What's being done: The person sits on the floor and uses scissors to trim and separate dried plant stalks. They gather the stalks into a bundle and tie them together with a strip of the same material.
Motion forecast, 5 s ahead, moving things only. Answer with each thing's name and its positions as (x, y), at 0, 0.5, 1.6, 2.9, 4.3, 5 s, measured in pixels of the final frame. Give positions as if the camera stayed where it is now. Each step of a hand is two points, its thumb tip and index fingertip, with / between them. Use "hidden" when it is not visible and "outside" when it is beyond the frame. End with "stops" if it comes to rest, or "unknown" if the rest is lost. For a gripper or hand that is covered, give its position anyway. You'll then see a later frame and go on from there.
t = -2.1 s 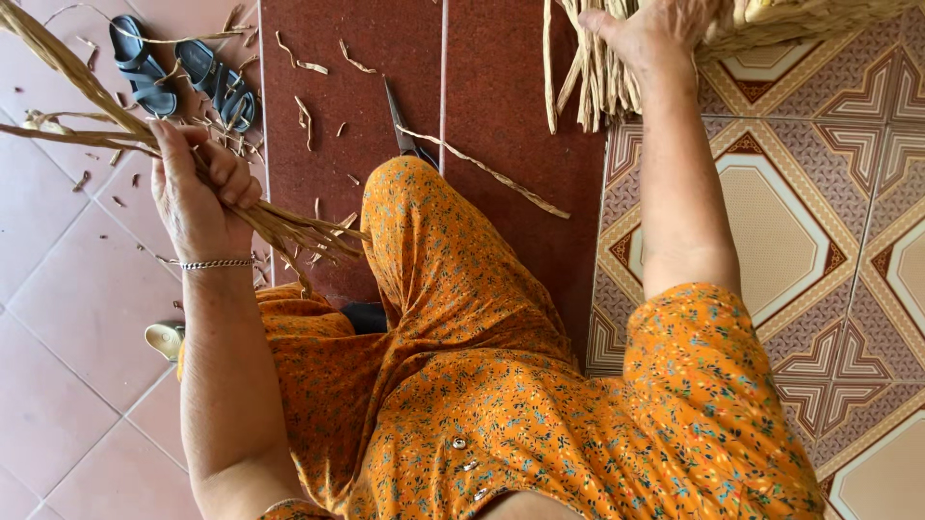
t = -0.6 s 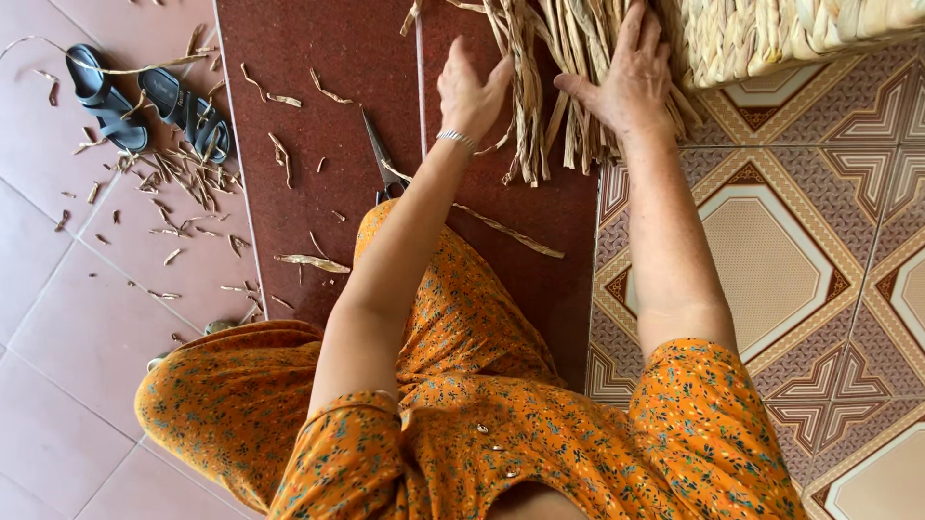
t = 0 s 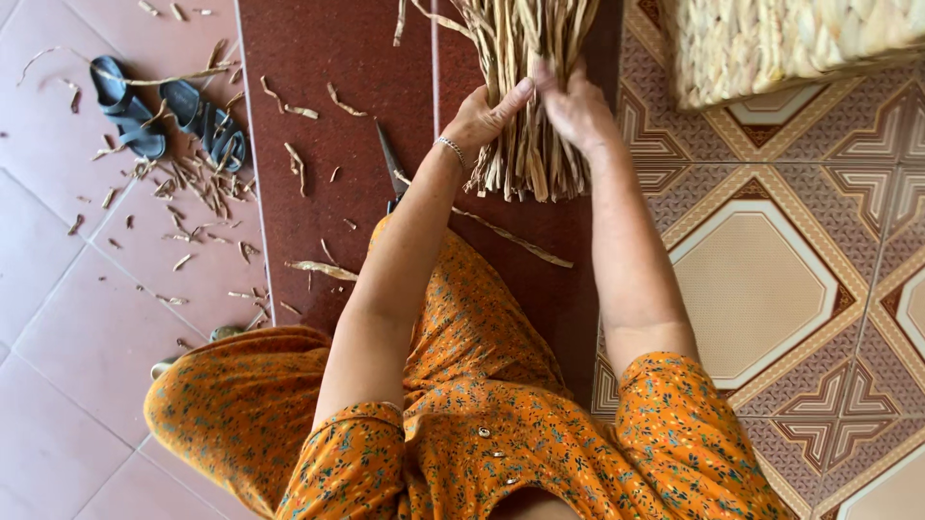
large bundle of dried stalks: (529, 65) (515, 81) (469, 82) (283, 140) (444, 130) (493, 131)
short thin dried strip: (491, 227) (491, 227) (491, 227) (447, 166) (330, 175) (372, 220)
left hand: (530, 91)/(503, 94) (549, 119)/(521, 107) (493, 127)/(485, 102) (327, 192)/(330, 149) (450, 205)/(456, 159) (467, 223)/(446, 162)
right hand: (540, 68)/(586, 62) (582, 78)/(560, 75) (524, 132)/(513, 118) (517, 144)/(519, 142) (491, 182)/(486, 174) (467, 233)/(469, 227)

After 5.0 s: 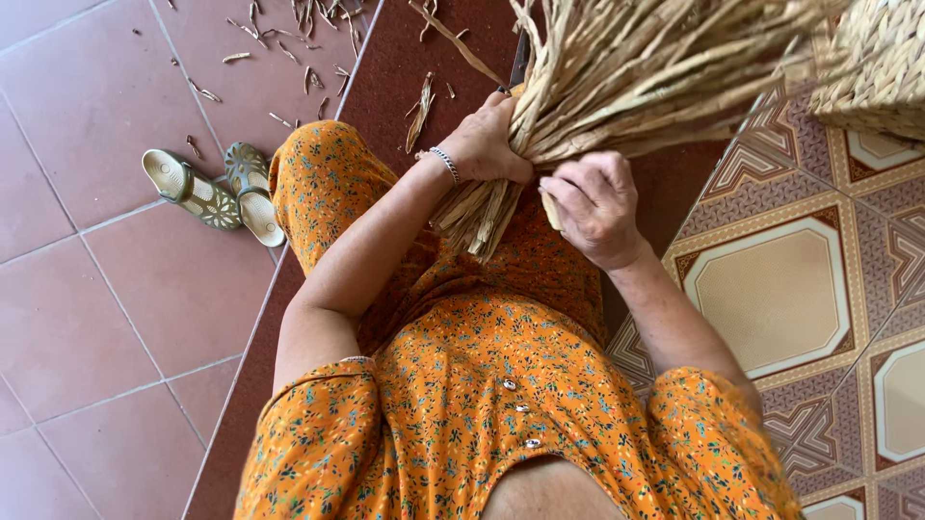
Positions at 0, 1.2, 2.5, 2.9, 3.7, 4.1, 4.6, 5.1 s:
large bundle of dried stalks: (593, 94) (613, 121) (617, 111) (622, 110) (611, 115) (618, 115) (623, 120) (629, 113)
short thin dried strip: (528, 144) (539, 123) (550, 151) (552, 169) (553, 166) (554, 172) (551, 179) (559, 179)
left hand: (527, 180)/(522, 110) (531, 197)/(535, 139) (536, 168)/(543, 154) (543, 180)/(543, 165) (541, 188)/(543, 173) (548, 194)/(549, 164) (547, 193)/(543, 177) (555, 201)/(562, 183)
right hand: (540, 189)/(549, 185) (529, 162)/(537, 134) (549, 172)/(561, 168) (558, 179)/(573, 174) (557, 177)/(566, 163) (553, 189)/(555, 171) (553, 198)/(558, 183) (563, 185)/(560, 189)

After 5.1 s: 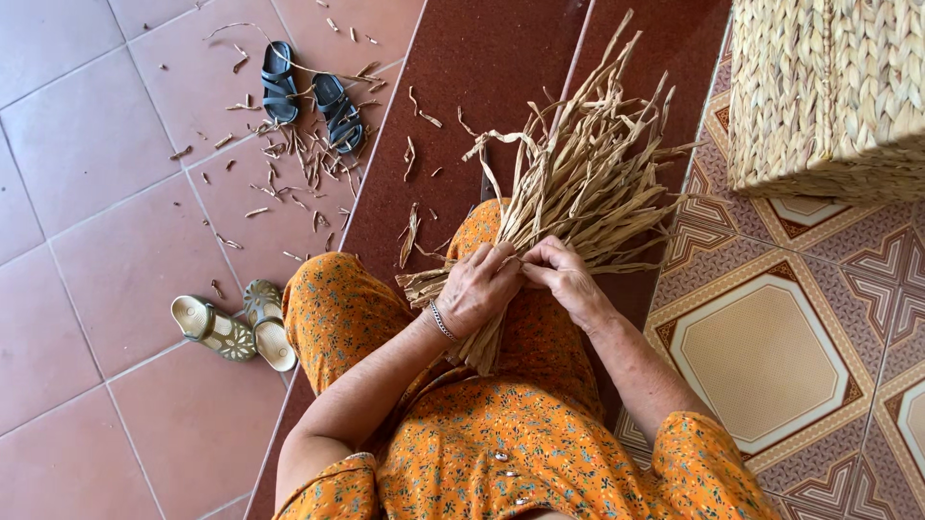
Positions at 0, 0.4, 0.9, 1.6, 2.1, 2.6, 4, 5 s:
large bundle of dried stalks: (559, 199) (556, 193) (540, 208) (545, 210) (548, 205) (530, 209) (530, 216) (518, 223)
short thin dried strip: (517, 260) (521, 261) (517, 261) (518, 270) (509, 260) (508, 283) (506, 274) (502, 280)
left hand: (516, 279)/(517, 264) (512, 271)/(505, 267) (487, 248)/(480, 253) (495, 260)/(484, 259) (502, 267)/(498, 254) (489, 274)/(494, 273) (489, 257)/(455, 223) (513, 311)/(457, 226)
right hand: (523, 264)/(522, 268) (529, 273)/(529, 263) (539, 258)/(553, 255) (538, 290)/(540, 272) (515, 276)/(517, 268) (531, 259)/(527, 262) (523, 297)/(527, 296) (518, 283)/(523, 281)

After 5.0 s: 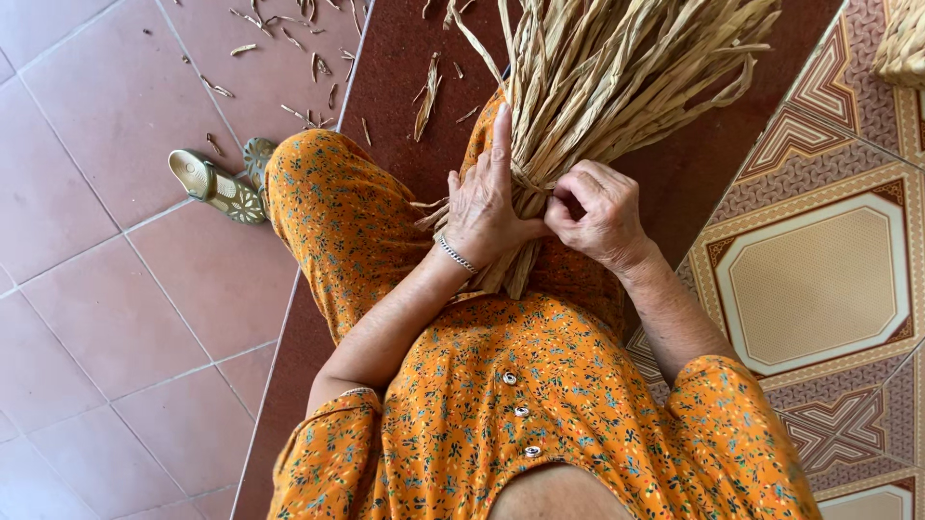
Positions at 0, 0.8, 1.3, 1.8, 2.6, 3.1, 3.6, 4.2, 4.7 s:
large bundle of dried stalks: (571, 113) (573, 104) (565, 88) (553, 85) (553, 86) (552, 89) (538, 60) (455, 57) (496, 64)
short thin dried strip: (538, 186) (536, 183) (578, 190) hidden hidden hidden (624, 99) stops
long dried stalk: hidden hidden hidden hidden (655, 30) (860, 96) (769, 154) (711, 113) (637, 139)
left hand: (545, 225)/(490, 111) (546, 206)/(487, 95) (516, 184)/(470, 82) (510, 183)/(481, 97) (524, 193)/(486, 110) (539, 197)/(481, 105) (509, 154)/(505, 123) (464, 135)/(472, 99) (486, 155)/(500, 121)
right hand: (559, 194)/(566, 192) (549, 193)/(568, 189) (623, 211)/(639, 199) (835, 89)/(846, 5) (615, 73)/(615, 103) outside (810, 132)/(796, 140) (672, 107)/(668, 110) (558, 133)/(560, 121)

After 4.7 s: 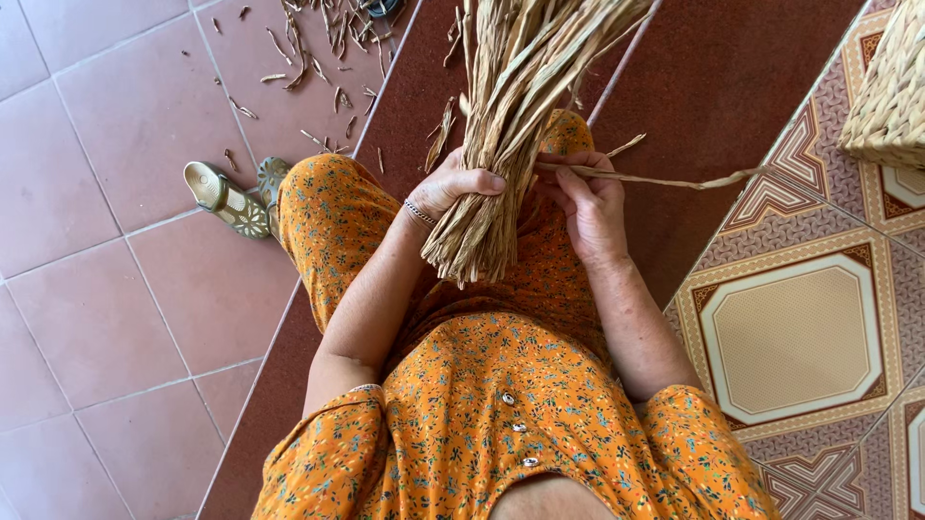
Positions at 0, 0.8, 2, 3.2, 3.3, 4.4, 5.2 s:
large bundle of dried stalks: (509, 101) (619, 146) (604, 153) (607, 161) (604, 168) (590, 129) (584, 134)
long dried stalk: (636, 178) (542, 120) (525, 155) (513, 165) (512, 165) (490, 150) (496, 163)
left hand: (496, 183)/(509, 153) (517, 201)/(534, 144) (529, 186)/(524, 164) (507, 179)/(522, 149) (508, 179)/(525, 149) (490, 145)/(493, 137) (497, 155)/(498, 157)
right hand: (564, 167)/(566, 156) (524, 184)/(535, 170) (619, 124)/(637, 100) (593, 95)/(622, 120) (644, 103)/(657, 127) (922, 261)/outside (689, 99)/(666, 88)

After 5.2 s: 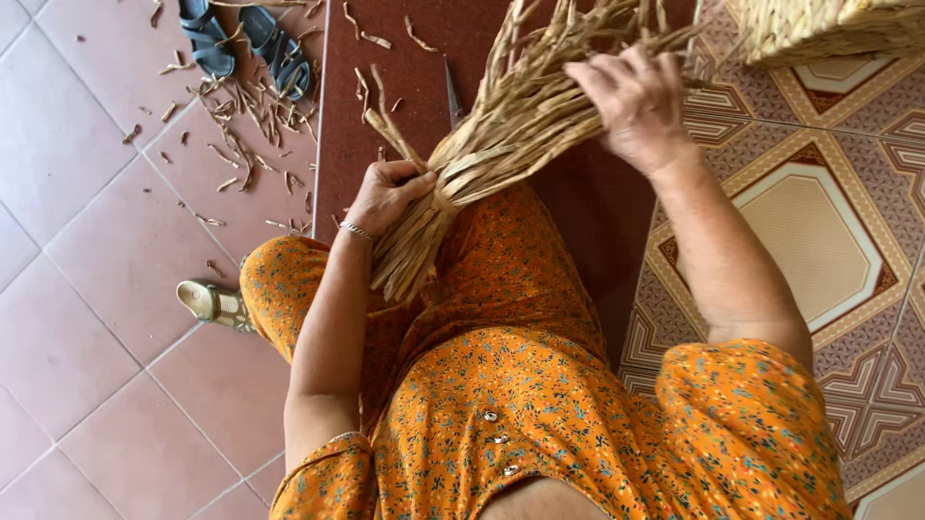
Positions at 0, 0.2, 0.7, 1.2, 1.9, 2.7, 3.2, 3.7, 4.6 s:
large bundle of dried stalks: (506, 137) (523, 142) (545, 129) (549, 127) (546, 128) (531, 128) (529, 126) (526, 118) (514, 129)
long dried stalk: (435, 185) (443, 181) (456, 157) (448, 159) (458, 159) (478, 188) (470, 175) (471, 172) (479, 181)
left hand: (433, 177)/(436, 178) (445, 180)/(445, 179) (469, 186)/(455, 154) (457, 174)/(448, 161) (473, 172)/(448, 144) (471, 191)/(475, 183) (466, 181)/(467, 165) (473, 179)/(461, 166) (465, 176)/(450, 178)
right hand: (592, 79)/(567, 76) (639, 138)/(622, 66) (479, 233)/(476, 169) (466, 193)/(459, 166) (471, 175)/(470, 171) (470, 188)/(472, 183) (478, 187)/(479, 184) (487, 177)/(476, 167) (500, 183)/(498, 183)

